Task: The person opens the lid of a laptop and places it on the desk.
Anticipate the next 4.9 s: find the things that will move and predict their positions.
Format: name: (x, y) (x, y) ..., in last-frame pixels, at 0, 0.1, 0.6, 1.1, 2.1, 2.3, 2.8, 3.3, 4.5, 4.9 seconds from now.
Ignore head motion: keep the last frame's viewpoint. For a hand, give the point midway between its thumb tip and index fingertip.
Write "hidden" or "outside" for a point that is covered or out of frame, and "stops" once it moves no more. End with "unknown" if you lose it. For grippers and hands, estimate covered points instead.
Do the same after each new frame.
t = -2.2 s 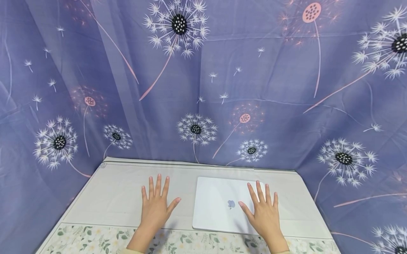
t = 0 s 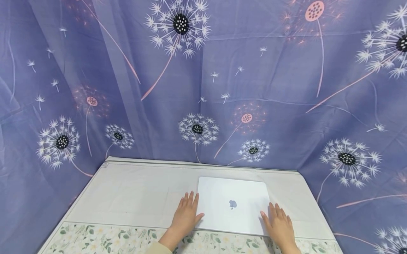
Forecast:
silver Apple laptop: (232, 205) (232, 205) (232, 205) (232, 206) (211, 203) (207, 203) (201, 203) stops
left hand: (203, 205) (203, 206) (203, 210) (203, 213) (182, 212) (178, 212) (171, 213) (173, 218) (171, 216) (170, 216)
right hand: (269, 209) (270, 211) (271, 215) (268, 213) (245, 210) (241, 210) (234, 211) (213, 219) (203, 224) (203, 223)

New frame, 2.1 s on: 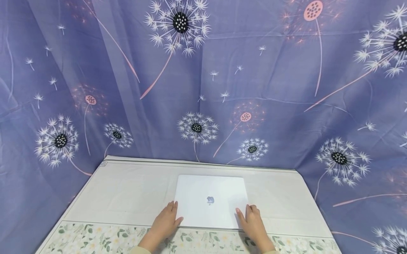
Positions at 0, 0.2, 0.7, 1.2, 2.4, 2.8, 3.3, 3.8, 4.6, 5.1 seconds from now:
silver Apple laptop: (211, 201) (206, 201) (200, 202) (201, 202) (201, 201) (201, 201) (201, 200) (201, 200) (201, 200) (202, 193)
left hand: (181, 211) (177, 211) (171, 212) (172, 217) stops
right hand: (245, 208) (240, 208) (233, 209) (212, 218) (202, 223) (203, 221) (203, 218) (205, 214) (206, 188) (206, 168)

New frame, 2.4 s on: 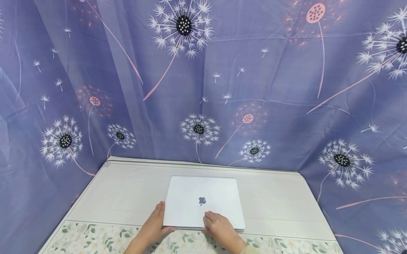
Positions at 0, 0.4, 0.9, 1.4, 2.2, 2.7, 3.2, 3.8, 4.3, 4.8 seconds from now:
silver Apple laptop: (203, 202) (203, 202) (203, 201) (203, 201) (203, 200) (204, 194) (204, 188) (204, 185) stops
right hand: (204, 224) (205, 223) (205, 219) (207, 215) (208, 189) (208, 169) (210, 154) (209, 147) stops

